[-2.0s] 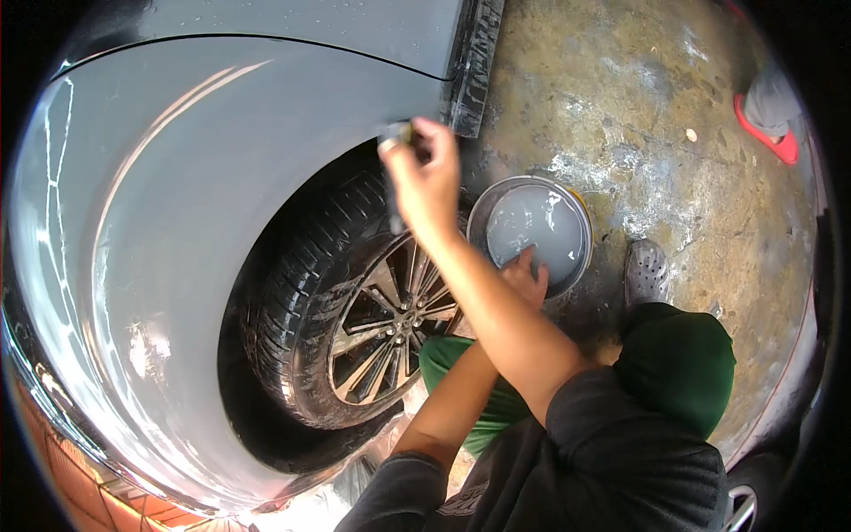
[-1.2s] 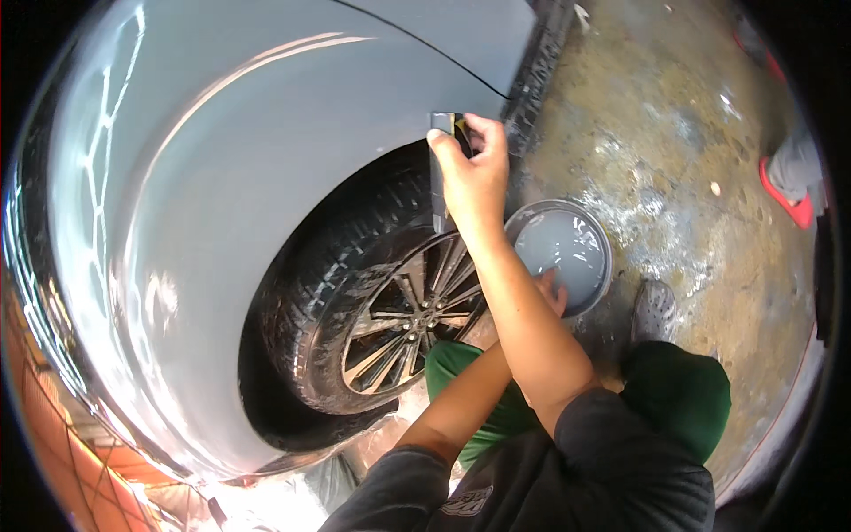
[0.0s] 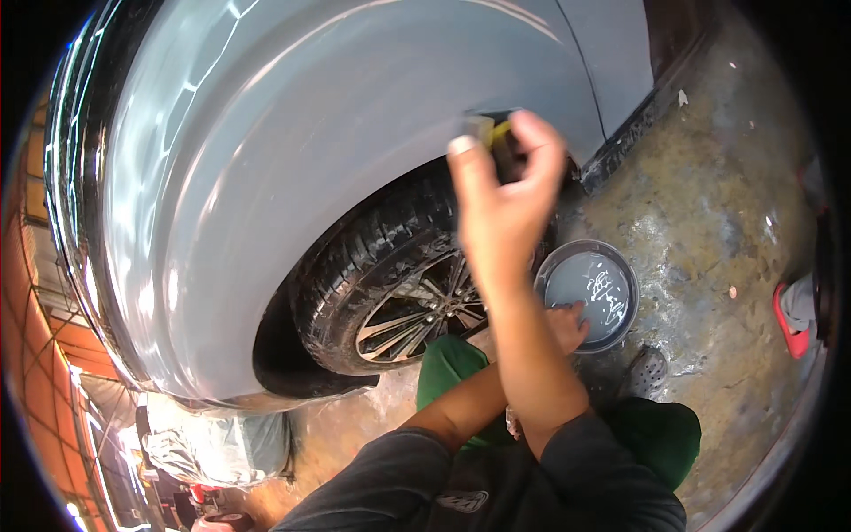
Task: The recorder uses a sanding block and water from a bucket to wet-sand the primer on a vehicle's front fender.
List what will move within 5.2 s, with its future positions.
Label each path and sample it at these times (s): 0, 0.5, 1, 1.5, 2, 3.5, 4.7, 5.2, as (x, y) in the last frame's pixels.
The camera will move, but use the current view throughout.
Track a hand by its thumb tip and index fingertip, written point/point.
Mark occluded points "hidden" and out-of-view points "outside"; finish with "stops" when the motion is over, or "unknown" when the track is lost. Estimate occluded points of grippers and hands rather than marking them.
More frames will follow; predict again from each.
sanding block wrapped in dark sandpaper: (492, 153) (546, 161) (627, 193) (650, 190) (668, 182) (570, 333) outside hidden
left hand: (585, 319)/(578, 303) (580, 321)/(578, 301) (376, 273)/(362, 164) unknown
right hand: (441, 150)/(490, 126) (541, 132)/(569, 131) (649, 162)/(662, 167) (685, 169)/(686, 171) (704, 168)/(698, 169) (574, 300)/(582, 307) unknown

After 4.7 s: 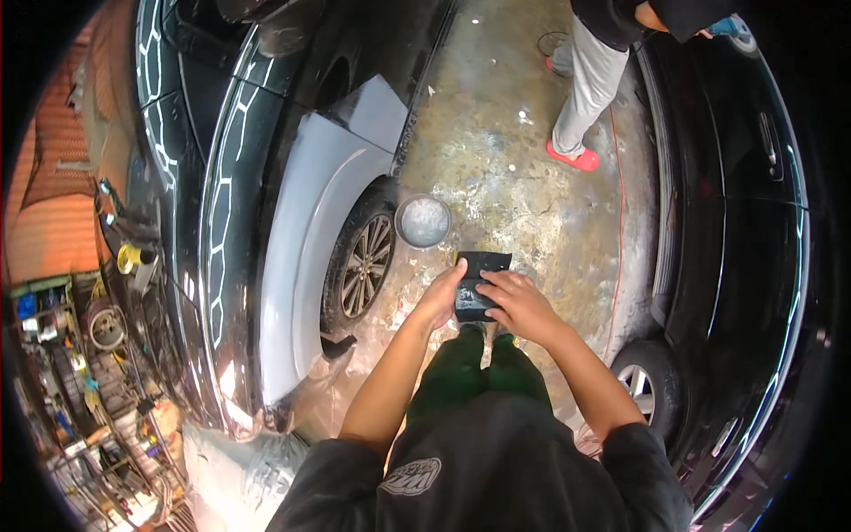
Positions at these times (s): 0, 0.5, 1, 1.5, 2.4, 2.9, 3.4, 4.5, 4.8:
sanding block wrapped in dark sandpaper: (479, 285) (506, 284) (501, 309) (408, 282) (351, 181) (329, 216) (341, 194) (362, 172) (369, 173)
left hand: (463, 253)/(480, 263) (478, 269)/(496, 267) (494, 301)/(498, 291) (412, 286)/(403, 294) (179, 172)/(192, 114) (154, 192)/(161, 128) (155, 188)/(163, 126) (162, 183)/(172, 125) (167, 180)/(180, 124)
right hand: (493, 311)/(481, 284) (502, 298)/(528, 254) (516, 300)/(526, 262) (414, 305)/(424, 259) (362, 159)/(373, 160) (333, 202)/(352, 188) (344, 183)/(360, 172) (360, 165)/(372, 160) (366, 165)/(377, 159)

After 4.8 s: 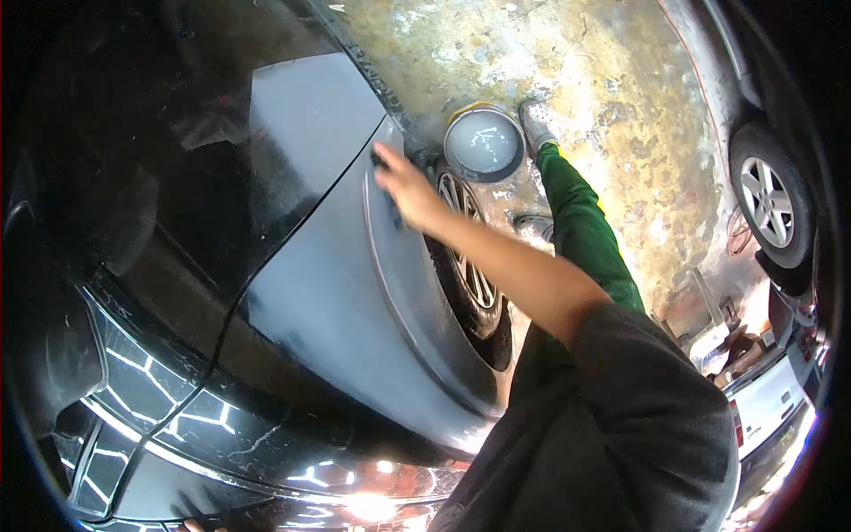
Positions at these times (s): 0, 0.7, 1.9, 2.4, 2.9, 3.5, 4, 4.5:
sanding block wrapped in dark sandpaper: (387, 184) (419, 344) (396, 163) (393, 159) (383, 185) (410, 287) (429, 238) (431, 220)
left hand: outside/(219, 531) outside/(209, 525) outside/(213, 527) outside/(210, 526) outside/(217, 529) outside/(217, 529) outside/(207, 517) outside/(211, 522)
right hand: (374, 182)/(374, 156) (395, 308)/(390, 260) (378, 149)/(382, 136) (377, 147)/(378, 131) (373, 178)/(375, 155) (399, 276)/(390, 238) (442, 243)/(395, 208) (441, 224)/(393, 198)

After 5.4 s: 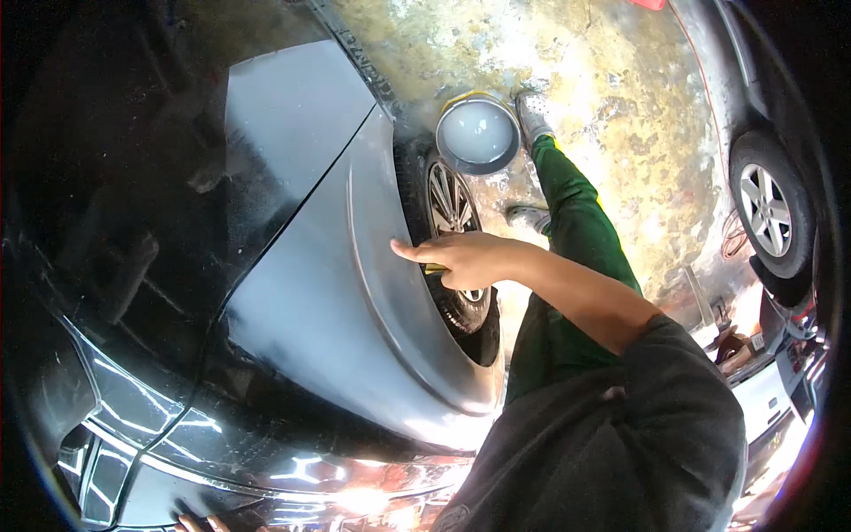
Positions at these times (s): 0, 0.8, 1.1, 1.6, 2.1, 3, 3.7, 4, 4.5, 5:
sanding block wrapped in dark sandpaper: (437, 269) (379, 206) (407, 331) (400, 318) (385, 256) (378, 241) (475, 336) (593, 311) (661, 316) (649, 343)
left hand: outside/(202, 516) (252, 527)/(195, 508) (246, 530)/(191, 514) outside/(204, 528) outside/(205, 527) outside/(206, 528) (230, 511)/(178, 499) (411, 342)/(390, 298) (425, 292)/(394, 255) unknown
right hand: (455, 269)/(395, 240) (369, 178)/(375, 153) (389, 301)/(384, 259) (382, 290)/(376, 252) (371, 221)/(371, 187) (363, 194)/(369, 167) (468, 325)/(470, 290) (595, 294)/(602, 265) (667, 300)/(669, 287) (648, 333)/(650, 323)

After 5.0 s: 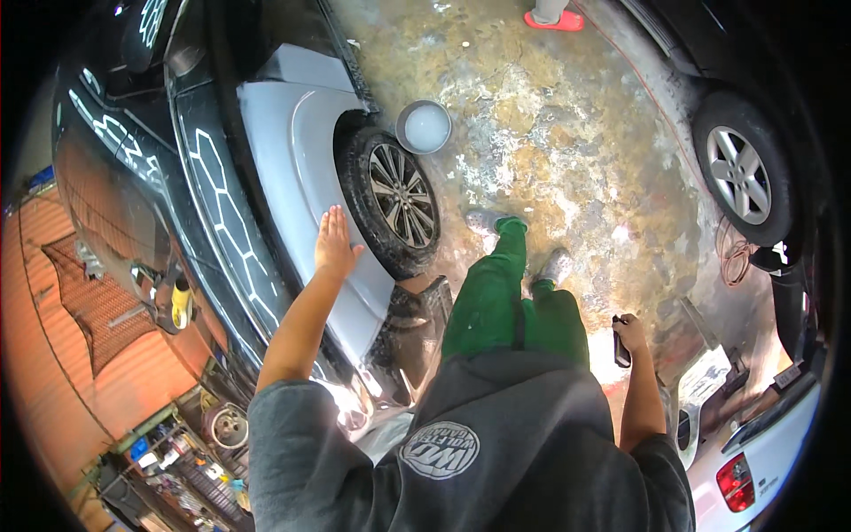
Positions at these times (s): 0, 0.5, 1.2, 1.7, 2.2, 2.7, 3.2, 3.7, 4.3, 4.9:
sanding block wrapped in dark sandpaper: (621, 342) (628, 385) (597, 419) (605, 383) (621, 393) (629, 368) (635, 303) (639, 198) (510, 176) (465, 139)
right hand: (615, 324)/(621, 318) (622, 365)/(624, 361) (588, 398)/(589, 399) (598, 365)/(605, 358) (619, 378)/(626, 368) (626, 350)/(633, 338) (626, 285)/(634, 268) (621, 182)/(631, 166) (516, 154)/(509, 164) (457, 124)/(458, 127)

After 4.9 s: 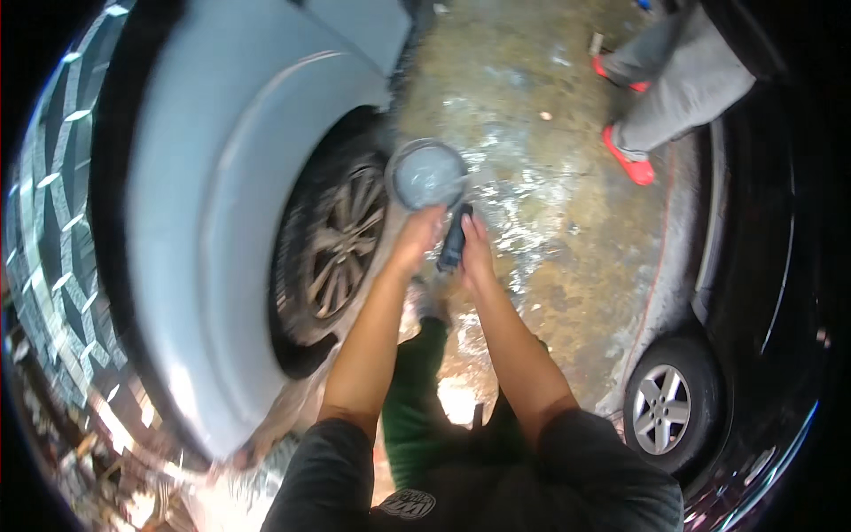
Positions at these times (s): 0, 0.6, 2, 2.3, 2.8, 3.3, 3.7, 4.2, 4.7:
sanding block wrapped in dark sandpaper: (455, 238) (335, 318) (239, 233) (248, 375) (231, 283) (223, 222) (242, 178) (220, 240) (236, 339)
left hand: (434, 201)/(438, 213) (67, 335)/(53, 276) (46, 358)/(18, 275) unknown
right hand: (461, 217)/(457, 211) (337, 292)/(345, 279) (229, 240)/(252, 197) (235, 366)/(244, 332) (228, 291)/(247, 249) (217, 241)/(239, 194) (227, 189)/(251, 144) (219, 249)/(237, 204) (228, 330)/(243, 292)

